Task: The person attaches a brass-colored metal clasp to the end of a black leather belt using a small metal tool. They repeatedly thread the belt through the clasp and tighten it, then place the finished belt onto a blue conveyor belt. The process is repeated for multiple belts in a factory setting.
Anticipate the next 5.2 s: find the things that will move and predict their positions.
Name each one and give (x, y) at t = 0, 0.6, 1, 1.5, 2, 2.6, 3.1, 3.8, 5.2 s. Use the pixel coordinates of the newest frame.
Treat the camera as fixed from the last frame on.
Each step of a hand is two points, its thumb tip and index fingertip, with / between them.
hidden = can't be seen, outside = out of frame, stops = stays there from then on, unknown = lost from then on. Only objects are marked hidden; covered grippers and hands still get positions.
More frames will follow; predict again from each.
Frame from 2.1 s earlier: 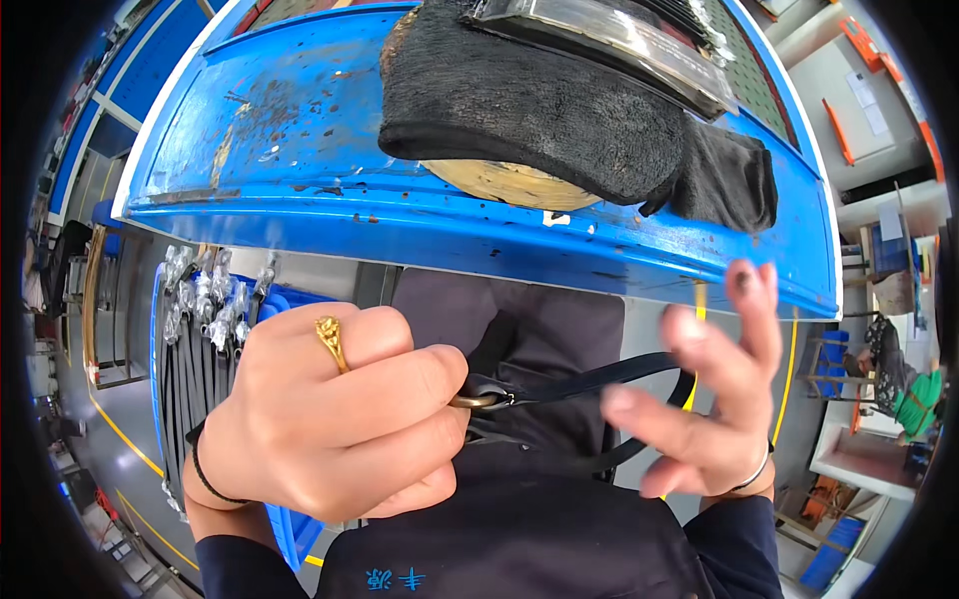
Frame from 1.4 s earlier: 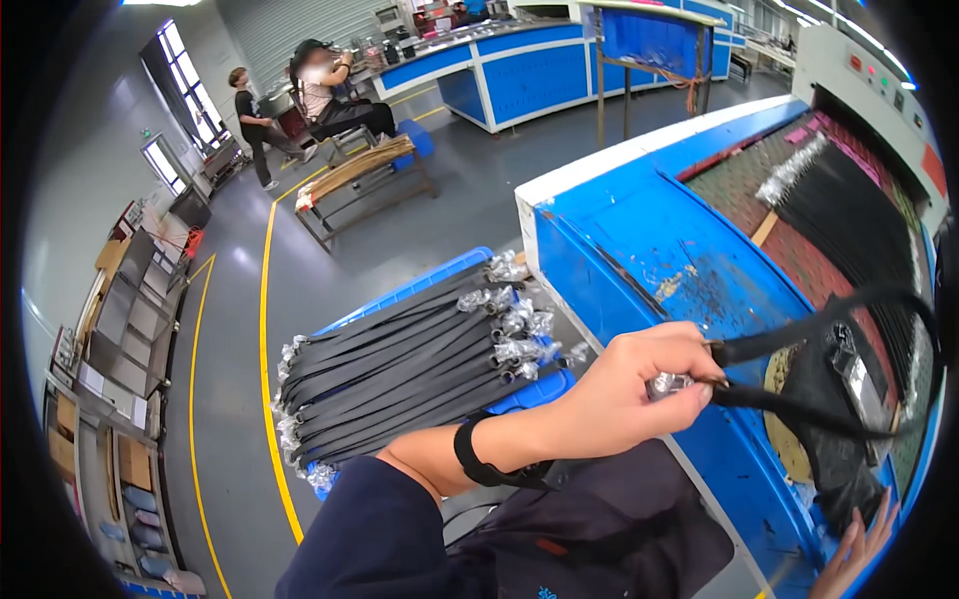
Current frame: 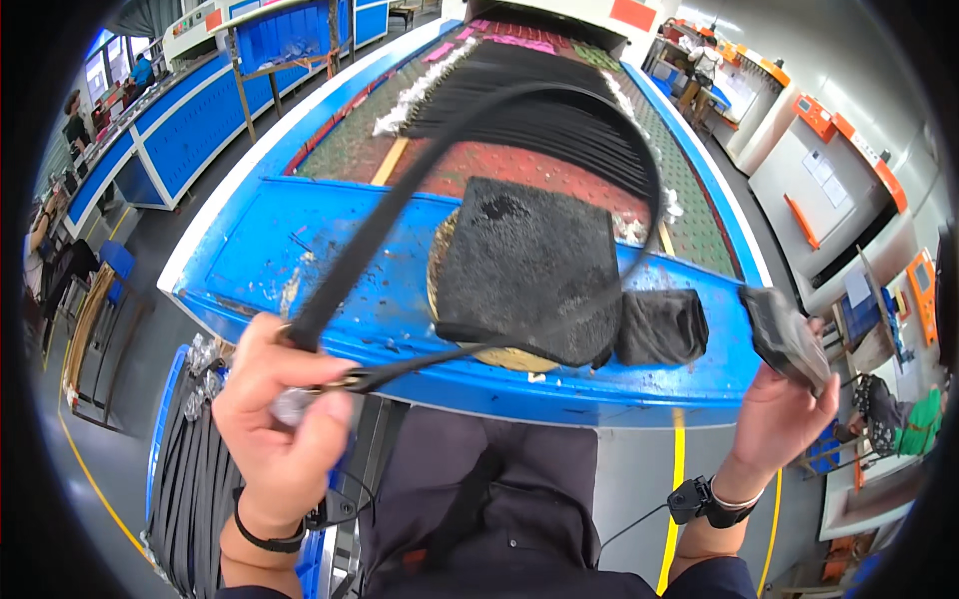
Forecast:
black leather strap with brass clasps: (622, 120) (711, 358) (700, 360) (703, 344) (711, 355) (712, 330) (706, 320) (456, 61) (734, 151)
metal box-shaped roller tool: (785, 338) (696, 454) (690, 454) (693, 456) (681, 454) (723, 451) (702, 453) (634, 264) (574, 249)
left hand: (344, 396)/(337, 374) (542, 465)/(564, 446) (537, 466)/(557, 447) (527, 466)/(562, 447) (521, 473)/(566, 453) (520, 465)/(545, 443) (507, 465)/(536, 445) (281, 348)/(282, 339) (519, 455)/(538, 446)
right hand: (836, 381)/(823, 324) (781, 472)/(785, 381) (771, 475)/(781, 381) (780, 466)/(781, 381) (772, 457)/(767, 371) (792, 463)/(801, 391) (788, 462)/(796, 387) (708, 289)/(703, 253) (566, 522)/(560, 466)

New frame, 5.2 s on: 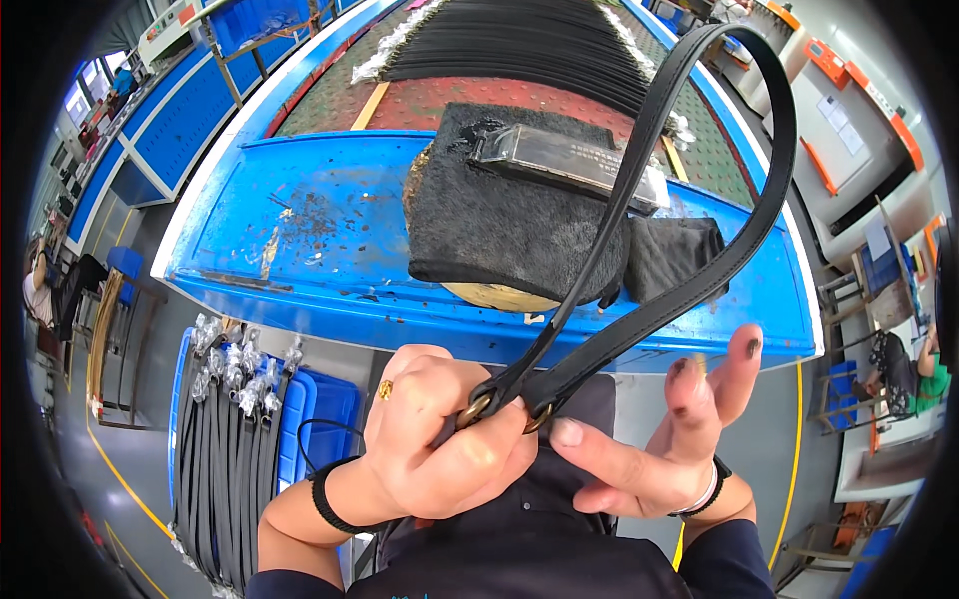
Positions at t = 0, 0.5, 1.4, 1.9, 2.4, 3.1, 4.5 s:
black leather strap with brass clasps: (749, 36) (718, 67) (719, 261) (741, 210) (754, 240) (742, 249) (880, 193)
left hand: (511, 414)/(526, 407) (494, 399)/(495, 389) (521, 460)/(497, 434) (480, 454)/(465, 438) (516, 452)/(512, 436) (509, 458)/(508, 440) (457, 418)/(440, 409)
right hand: (566, 497)/(557, 429) (722, 450)/(707, 370) (617, 495)/(621, 431) (723, 286)/(715, 262) (698, 495)/(660, 397) (674, 471)/(639, 376) (699, 290)/(699, 273)

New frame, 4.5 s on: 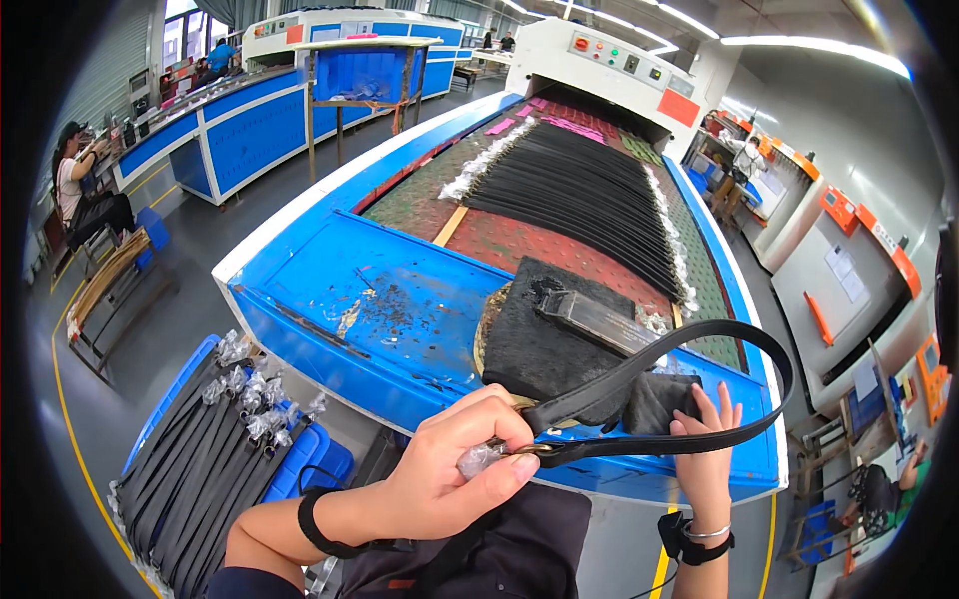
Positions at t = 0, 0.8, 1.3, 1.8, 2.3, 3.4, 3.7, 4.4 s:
black leather strap with brass clasps: (781, 356) (776, 388) (720, 437) (669, 447) (643, 482) (588, 533) (587, 534) (611, 519)
metal box-shaped roller tool: (605, 325) (605, 325) (605, 325) (605, 325) (615, 327) (636, 492) (635, 494) (664, 495)
left hand: (531, 463)/(518, 458) (560, 455)/(551, 481) (532, 513)/(550, 470) (467, 480)/(487, 467) (440, 488)/(454, 469) (491, 525)/(509, 503) (492, 523)/(507, 503) (509, 519)/(513, 502)
right hand: (680, 428)/(682, 416) (665, 460)/(671, 451) (652, 477)/(664, 453) (640, 461)/(643, 416) (651, 363)/(667, 329) (707, 509)/(724, 448) (704, 513)/(724, 450) (739, 504)/(740, 450)

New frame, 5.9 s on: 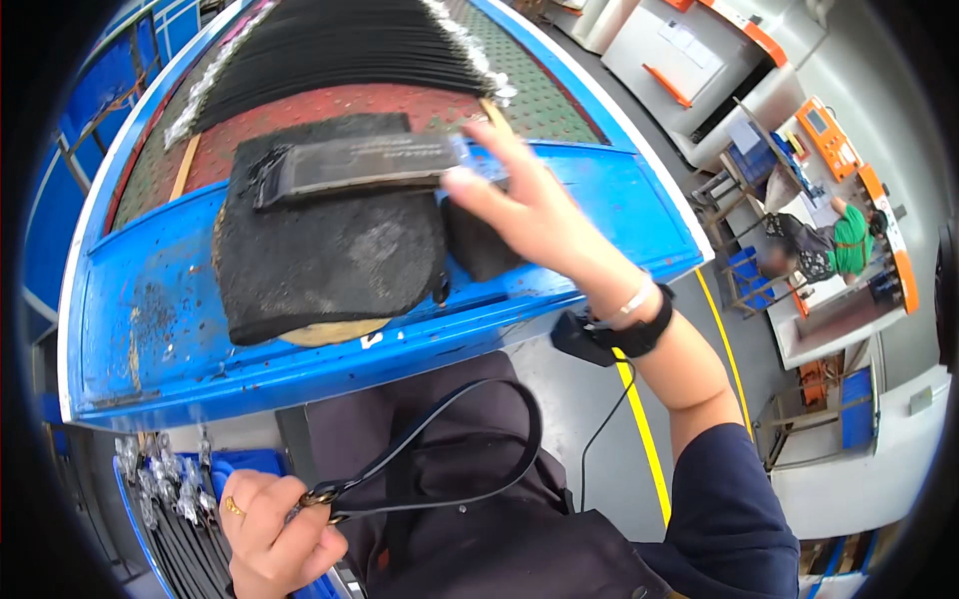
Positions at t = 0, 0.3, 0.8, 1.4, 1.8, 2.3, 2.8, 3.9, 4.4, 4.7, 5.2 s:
black leather strap with brass clasps: (533, 412) (489, 358) (528, 337) (503, 353) (483, 392) (479, 400) (477, 423) (477, 419) (490, 428) (486, 436) (471, 410)
left hand: (323, 525)/(313, 512) (358, 495)/(348, 486) (397, 487)/(394, 480) (386, 491)/(377, 485) (369, 501)/(360, 489) (374, 506)/(361, 499) (325, 515)/(329, 493) (340, 517)/(333, 505) (372, 511)/(344, 502) (363, 515)/(342, 505) (354, 512)/(331, 505)
right hand: (447, 184)/(467, 131) (544, 235)/(537, 228) (491, 536)/(452, 473) (573, 315)/(550, 255) (508, 461)/(466, 393) (480, 513)/(430, 432) (537, 260)/(530, 238) (535, 256)/(523, 234) (512, 522)/(441, 463) (500, 526)/(442, 464) (540, 275)/(529, 231)

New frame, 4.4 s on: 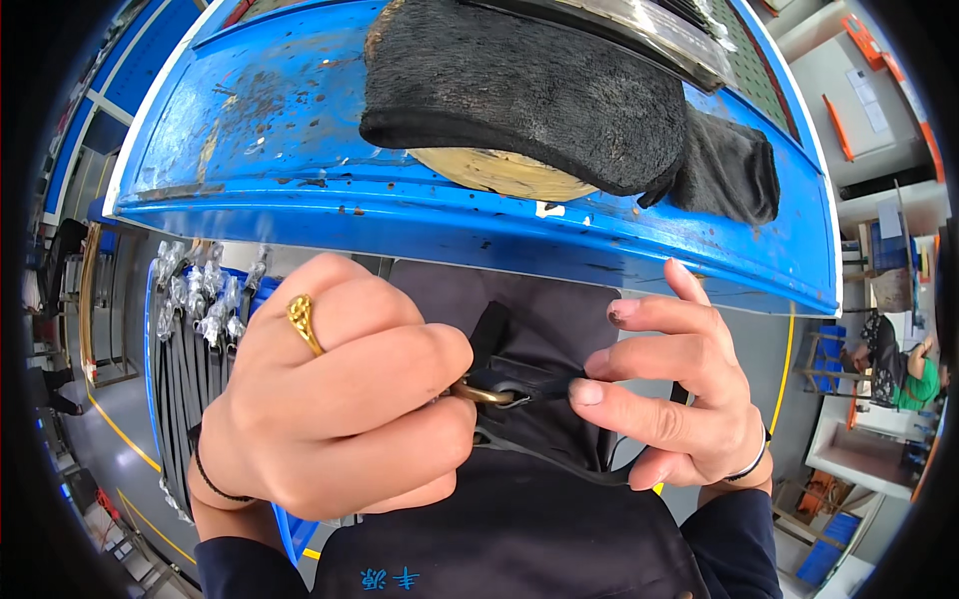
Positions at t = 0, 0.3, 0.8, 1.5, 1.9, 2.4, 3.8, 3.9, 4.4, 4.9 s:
black leather strap with brass clasps: (680, 392) (674, 401) (684, 362) (742, 465) (753, 381) (716, 437) hidden hidden hidden (857, 204)
metal box-shaped roller tool: (614, 27) (614, 27) (614, 27) (614, 27) (614, 27) (614, 27) (598, 15) (605, 22) (856, 131) (826, 381)
left hand: (461, 440)/(427, 415) (444, 440)/(421, 418) (436, 436)/(406, 414) (368, 393)/(345, 404) (364, 418)/(357, 411) (403, 460)/(386, 447) (129, 290)/(132, 266) (122, 291)/(124, 270) (103, 279)/(102, 252) (523, 353)/(575, 319)
right hand: (632, 517)/(573, 403) (605, 511)/(570, 404) (765, 236)/(757, 184) (758, 196)/(758, 182) (806, 389)/(770, 276) (601, 534)/(589, 420) (696, 105)/(709, 29) (697, 113)/(711, 43) (921, 223)/(894, 150) (889, 446)/(902, 303)

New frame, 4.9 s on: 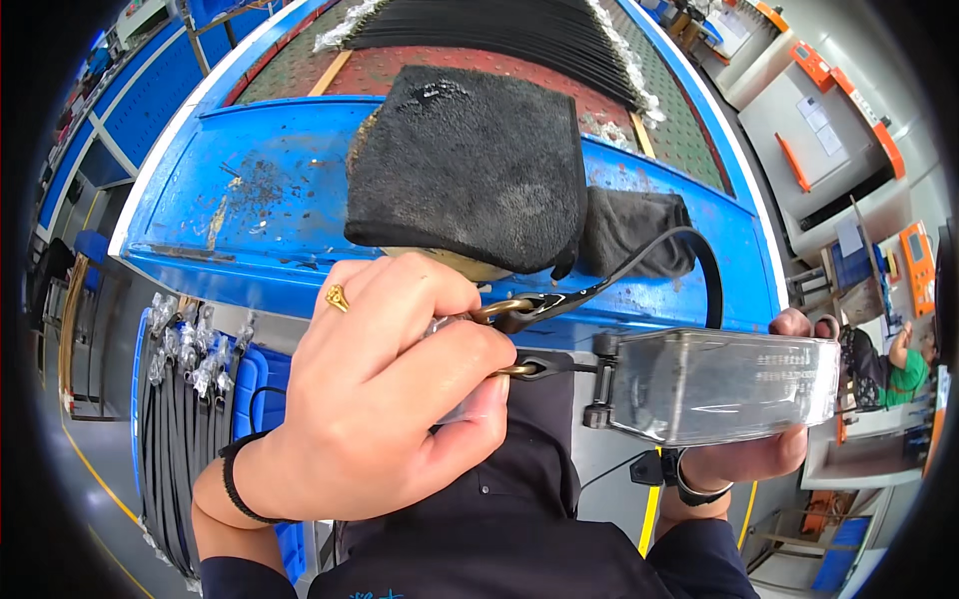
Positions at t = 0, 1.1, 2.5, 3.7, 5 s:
black leather strap with brass clasps: (701, 244) (669, 253) outside outside (574, 102)
metal box-shaped roller tool: (713, 386) (675, 386) (760, 164) (515, 128) (515, 128)
left hand: (454, 380)/(481, 353) (463, 389)/(485, 361) (217, 287)/(220, 272) (421, 378)/(410, 371) (366, 366)/(327, 335)
right hand: (811, 429)/(818, 309) (762, 455)/(811, 323) (822, 239)/(803, 191) (473, 481)/(476, 398) (721, 329)/(698, 289)

